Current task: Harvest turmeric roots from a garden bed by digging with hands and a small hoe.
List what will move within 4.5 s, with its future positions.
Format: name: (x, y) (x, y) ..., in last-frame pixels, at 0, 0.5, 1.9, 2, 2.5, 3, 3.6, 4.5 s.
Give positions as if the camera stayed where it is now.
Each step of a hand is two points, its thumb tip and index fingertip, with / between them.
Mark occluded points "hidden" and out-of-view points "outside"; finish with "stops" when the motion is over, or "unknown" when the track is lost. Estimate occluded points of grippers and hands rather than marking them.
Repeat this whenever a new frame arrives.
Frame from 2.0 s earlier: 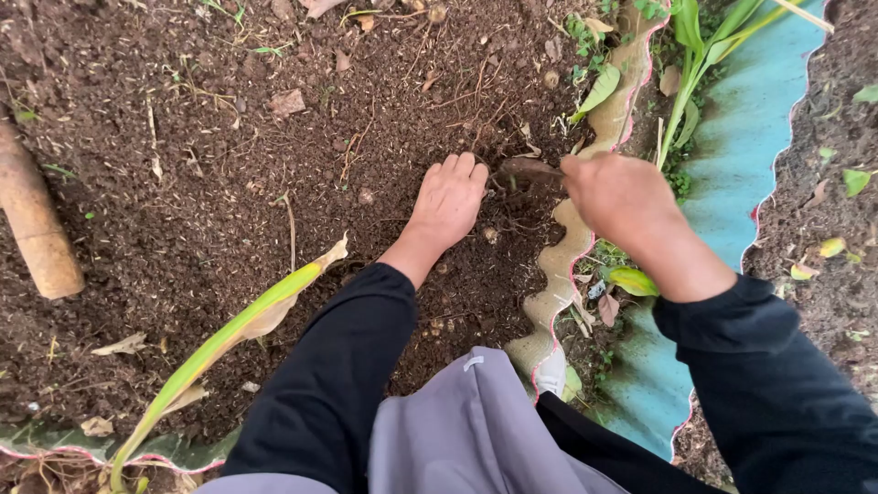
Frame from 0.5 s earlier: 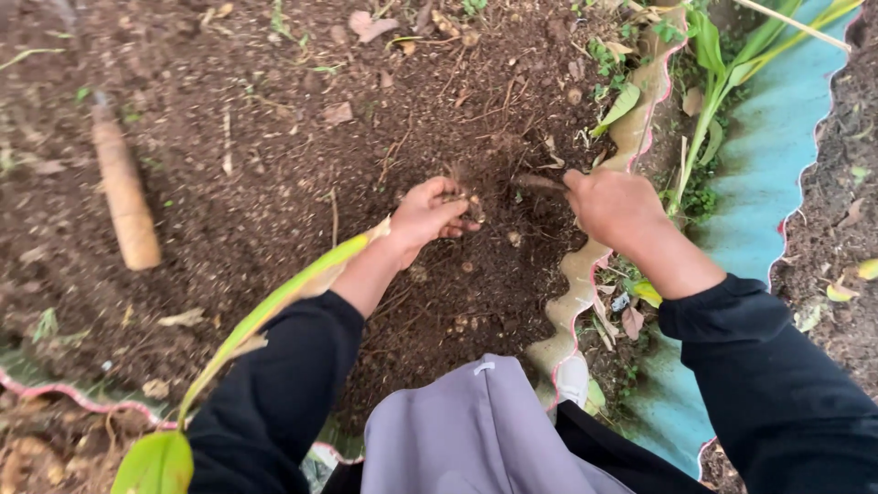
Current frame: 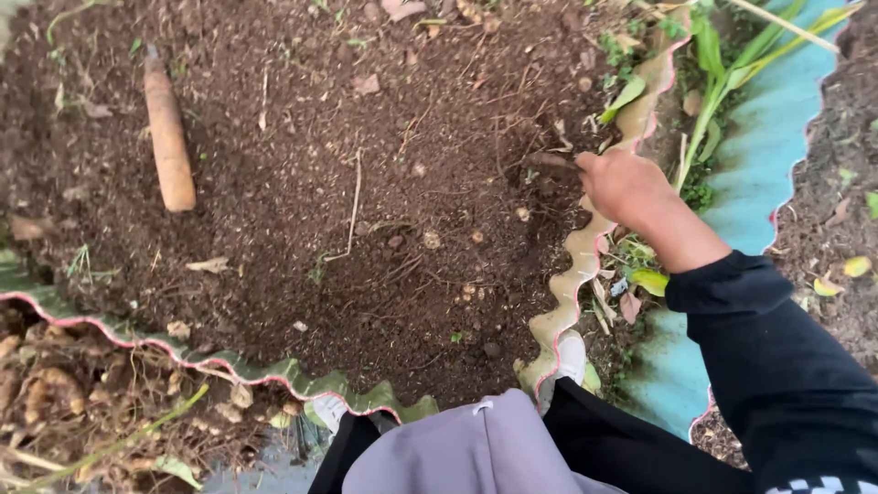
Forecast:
red-handled trowel: (569, 163) (534, 208) (569, 165) stops
right hand: (584, 178)/(587, 170) (560, 226)/(553, 209) (532, 237)/(534, 210) (534, 237)/(533, 212) (508, 306)/(490, 240) (517, 321)/(523, 254) (442, 419)/(461, 370) (455, 400)/(460, 376)

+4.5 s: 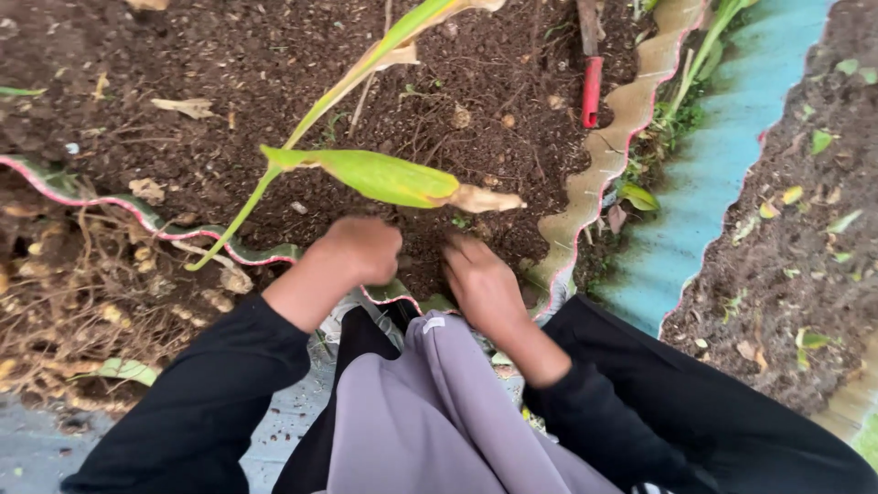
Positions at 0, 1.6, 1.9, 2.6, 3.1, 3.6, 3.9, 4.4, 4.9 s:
thin pale twig: (368, 85) (333, 14) outside outside stops
left hand: (382, 265)/(379, 261) (356, 67)/(351, 33) (294, 22)/outside outside outside (309, 5)/outside (301, 33)/outside outside outside
right hand: (445, 276)/(448, 255) (384, 91)/outside outside outside outside (289, 183)/(303, 128) (338, 120)/(363, 63) (328, 133)/(365, 89) (268, 155)/(264, 109)

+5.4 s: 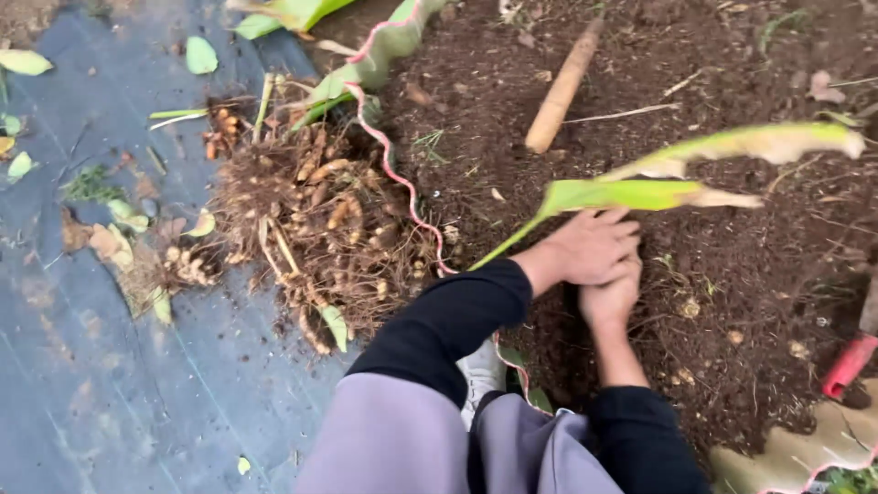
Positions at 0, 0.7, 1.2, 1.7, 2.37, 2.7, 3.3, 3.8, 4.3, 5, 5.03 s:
small wooden-handled hoe: (594, 30) (594, 30) (594, 30) (594, 30) (594, 30) (594, 30) (594, 30) (751, 15) (774, 360) (729, 386) (735, 371)
left hand: (628, 266)/(628, 241) (622, 272)/(614, 255) (617, 258)/(600, 247) (552, 212)/(555, 198) (596, 284)/(611, 266) (588, 289)/(597, 274) (579, 295)/(601, 272) (576, 295)/(595, 285) (574, 290)/(589, 281) stops
right hand: (587, 257)/(618, 234) (566, 266)/(606, 242) (560, 261)/(598, 247) (590, 297)/(603, 274) (583, 317)/(610, 284) (582, 317)/(621, 274) (586, 138)/(597, 115) (724, 76)/(778, 5) (769, 395)/(758, 405) (712, 440)/(712, 446) (711, 418)/(713, 425)

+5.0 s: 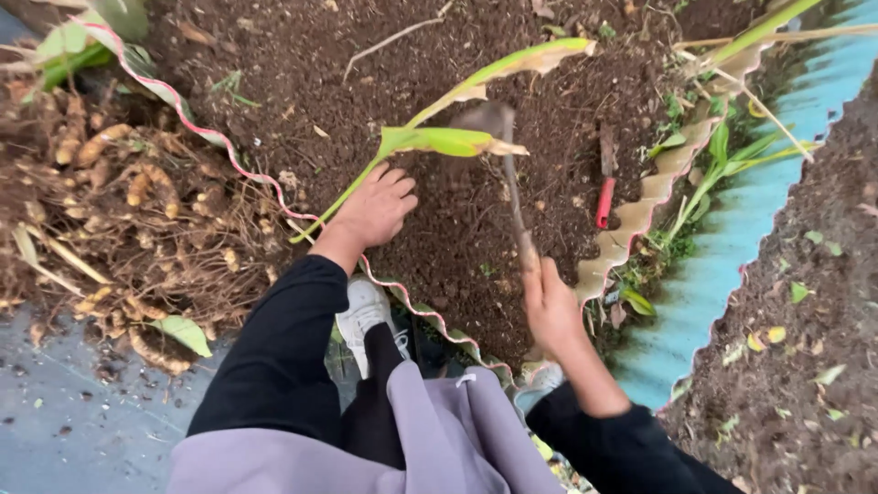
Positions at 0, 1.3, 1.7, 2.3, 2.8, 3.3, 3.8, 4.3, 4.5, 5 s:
small wooden-handled hoe: (524, 239) (585, 214) (569, 204) (563, 192) (590, 211) (586, 199) (584, 201) (570, 200) (572, 207) (581, 204)
left hand: (398, 225)/(408, 211) (399, 221)/(410, 208) (401, 222)/(411, 210) (407, 220)/(415, 204) (472, 203)/(487, 158) (461, 187)/(466, 183) (409, 158)/(414, 149) (475, 170)/(468, 155) (469, 154)/(469, 146) (458, 148)/(453, 144)
right hand: (522, 280)/(525, 286) (575, 245)/(567, 256) (563, 226)/(556, 236) (553, 210)/(543, 222) (581, 241)/(565, 251) (573, 223)/(562, 234) (575, 224)/(564, 233) (564, 231)/(551, 237) (566, 235)/(553, 241) (574, 229)/(562, 236)

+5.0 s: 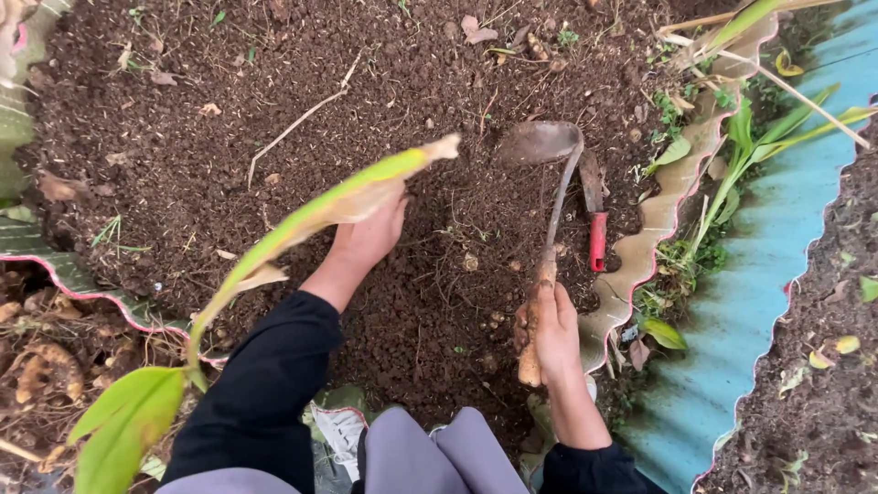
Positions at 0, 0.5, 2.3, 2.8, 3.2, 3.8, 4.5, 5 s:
small wooden-handled hoe: (550, 252) (545, 255) (530, 271) (586, 255) (542, 297) (561, 277) (526, 292) (543, 301)
small turmeric root piece: hidden (301, 201) (209, 216) stops
left hand: (402, 204)/(397, 198) (308, 206)/(298, 193) outside (395, 232)/(398, 205) (447, 245)/(445, 229) (444, 270)/(436, 254) (437, 263)/(434, 255) (437, 258)/(434, 253)
right hand: (544, 286)/(531, 294) (541, 287)/(529, 295) (515, 303)/(516, 311) (561, 296)/(555, 305) (533, 326)/(525, 337) (546, 315)/(543, 322) (522, 326)/(516, 334) (542, 337)/(536, 347)

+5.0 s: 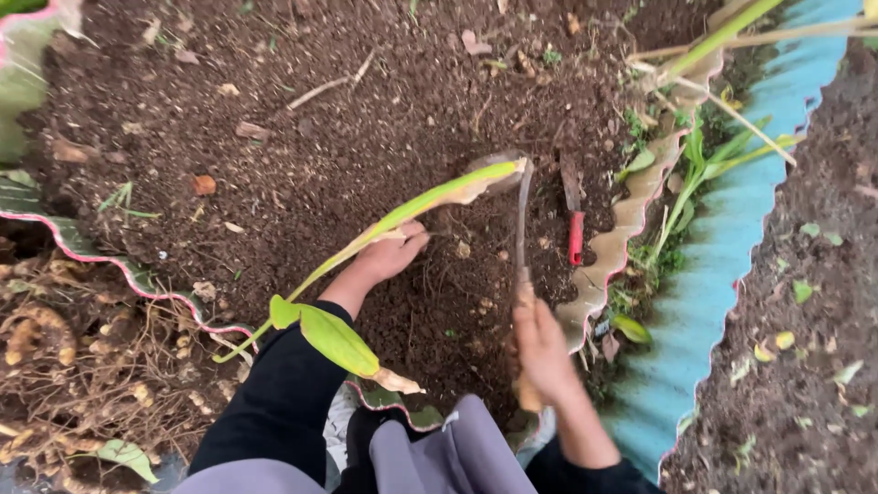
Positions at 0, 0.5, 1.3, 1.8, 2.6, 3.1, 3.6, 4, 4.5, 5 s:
small wooden-handled hoe: (523, 274) (556, 296) (596, 240) (608, 286) (580, 317) (575, 384) (600, 364) (582, 422) (605, 389) (572, 464)
left hand: (425, 239)/(422, 236) (471, 246)/(469, 201) (475, 259)/(491, 244) (506, 275)/(494, 225) (518, 331)/(518, 324) (502, 288)/(506, 244) (523, 319)/(530, 274) (497, 386)/(521, 359) (495, 373)/(502, 349) (487, 379)/(495, 369)
right hand: (521, 306)/(516, 316) (550, 326)/(545, 333) (598, 269)/(600, 281) (616, 322)/(632, 321) (587, 355)/(601, 353) (578, 416)/(584, 421) (592, 401)/(595, 409) (578, 467)/(590, 469) (600, 434)/(607, 442) outside

